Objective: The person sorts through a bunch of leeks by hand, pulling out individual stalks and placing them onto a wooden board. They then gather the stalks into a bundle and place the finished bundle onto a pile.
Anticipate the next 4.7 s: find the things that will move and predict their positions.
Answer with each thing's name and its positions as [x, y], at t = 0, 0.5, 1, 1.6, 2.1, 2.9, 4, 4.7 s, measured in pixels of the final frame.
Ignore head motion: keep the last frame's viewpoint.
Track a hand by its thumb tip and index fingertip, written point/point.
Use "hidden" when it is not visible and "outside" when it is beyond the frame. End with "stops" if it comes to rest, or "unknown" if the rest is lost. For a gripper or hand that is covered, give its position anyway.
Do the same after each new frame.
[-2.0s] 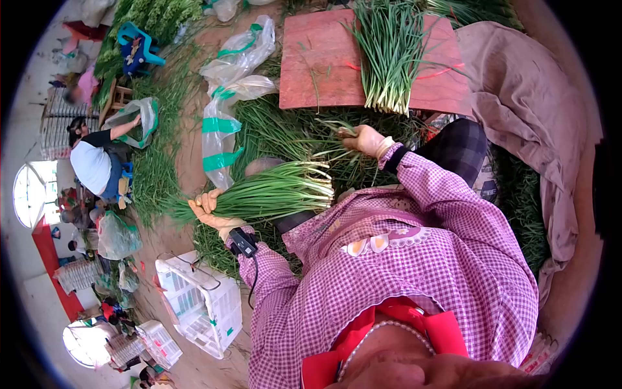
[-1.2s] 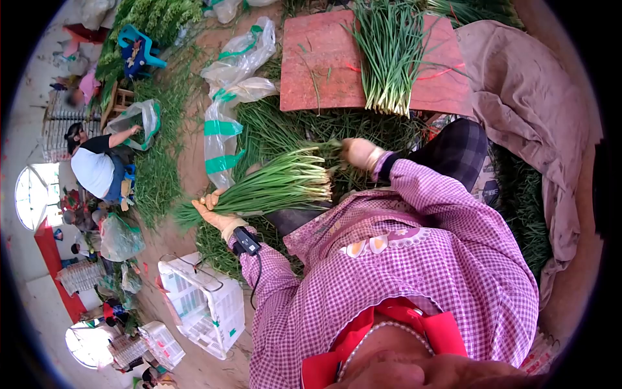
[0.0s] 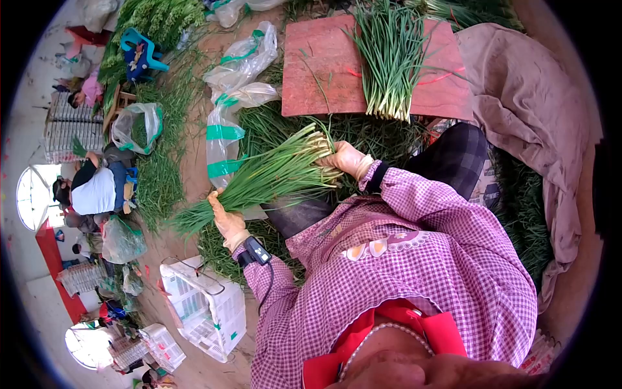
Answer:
left hand: [209, 197]/[216, 189] [207, 196]/[214, 187] [206, 199]/[215, 189] [207, 200]/[216, 190] [212, 200]/[218, 195] [214, 199]/[221, 192] [205, 206]/[214, 200] [205, 207]/[212, 204]
right hand: [316, 159]/[314, 153] [310, 154]/[307, 140] [364, 160]/[367, 157] [319, 143]/[322, 145] [333, 188]/[322, 163] [322, 214]/[311, 179] [340, 155]/[341, 154] [308, 159]/[317, 154]

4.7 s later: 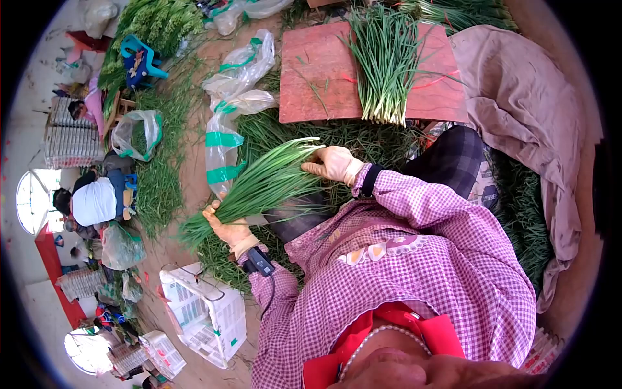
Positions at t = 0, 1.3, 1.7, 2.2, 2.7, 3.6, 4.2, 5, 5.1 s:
bunch of green leeks: [264, 184] [271, 184] [269, 185] [267, 188] [273, 185] [270, 180] [276, 186] [274, 194] [273, 193]
left hand: [204, 213]/[211, 210] [206, 211]/[218, 211] [207, 209]/[218, 209] [207, 211]/[218, 210] [209, 206]/[220, 206] [212, 205]/[224, 205] [214, 202]/[225, 202] [207, 204]/[219, 205] [207, 205]/[217, 206]
right hand: [305, 165]/[314, 160] [337, 131]/[342, 139] [306, 173]/[312, 166] [304, 173]/[306, 173] [368, 169]/[366, 175] [322, 154]/[302, 145] [322, 175]/[316, 173] [323, 189]/[316, 187] [320, 188]/[311, 184]

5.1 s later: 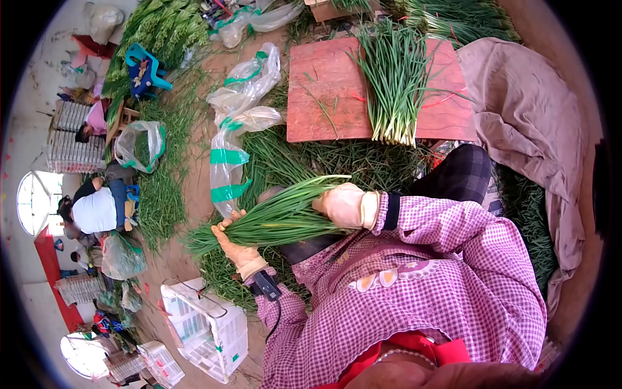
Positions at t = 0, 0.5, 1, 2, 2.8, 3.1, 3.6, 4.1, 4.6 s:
right hand: [331, 212]/[322, 208] [318, 218]/[320, 214] [335, 223]/[336, 219] [398, 189]/[396, 183] [397, 190]/[397, 183] [396, 191]/[397, 185] [388, 195]/[386, 191] [356, 187]/[355, 190] [349, 190]/[351, 196]

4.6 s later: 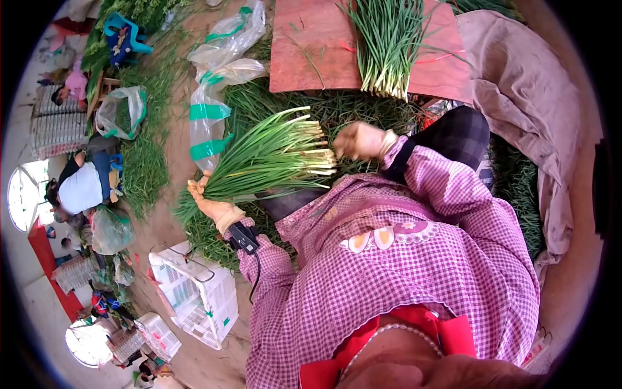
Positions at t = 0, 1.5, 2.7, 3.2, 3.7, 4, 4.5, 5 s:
left hand: [189, 183]/[197, 186] [192, 184]/[202, 191] [198, 187]/[205, 181] [194, 192]/[201, 185] [198, 192]/[206, 192] stops
right hand: [336, 141]/[338, 147] [287, 145]/[294, 136] [367, 144]/[372, 132] [316, 155]/[322, 164] [374, 139]/[377, 141] [338, 129]/[337, 125] [319, 171]/[313, 146] [289, 178]/[282, 170]

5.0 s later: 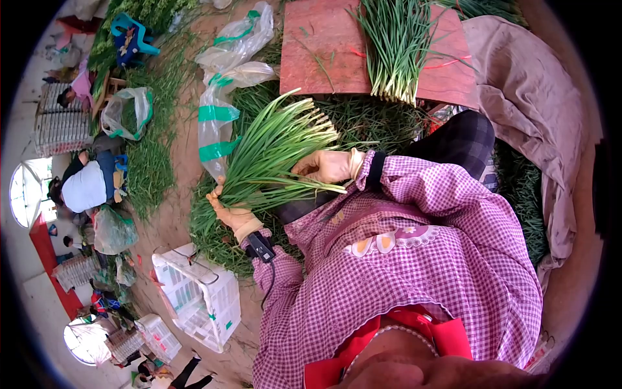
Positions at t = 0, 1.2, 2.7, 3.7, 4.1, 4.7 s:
right hand: [300, 181]/[293, 173] [326, 152]/[321, 140] [334, 147]/[341, 151] [314, 153]/[309, 149] [348, 139]/[352, 139] [348, 104]/[349, 112]

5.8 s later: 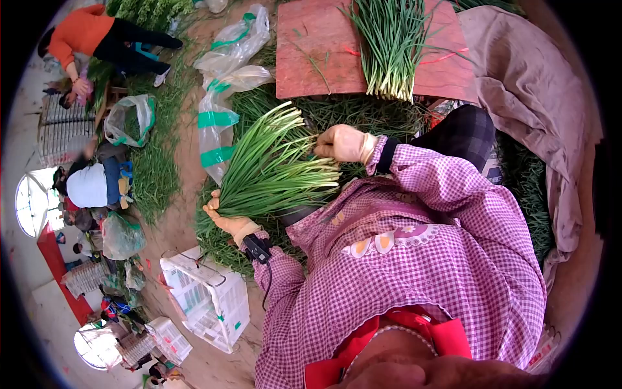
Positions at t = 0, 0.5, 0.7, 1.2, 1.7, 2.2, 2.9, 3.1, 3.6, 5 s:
bunch of green leeks: [270, 170] [269, 168] [269, 171] [273, 171] [275, 173] [280, 180] [281, 189] stops
left hand: [204, 204]/[211, 193] [204, 201]/[213, 189] [207, 198]/[215, 198] [207, 199]/[217, 203] [207, 196]/[217, 202] [206, 201]/[216, 209] [201, 203]/[215, 214] [204, 200]/[217, 211] [206, 200]/[218, 210] [213, 200]/[223, 208]
right hand: [318, 150]/[318, 147] [307, 138]/[308, 126] [280, 137]/[266, 127] [310, 118]/[309, 124] [311, 147]/[313, 143] [370, 134]/[373, 130] [342, 128]/[343, 137] [312, 152]/[319, 153] [331, 149]/[310, 126] [355, 145]/[330, 120]

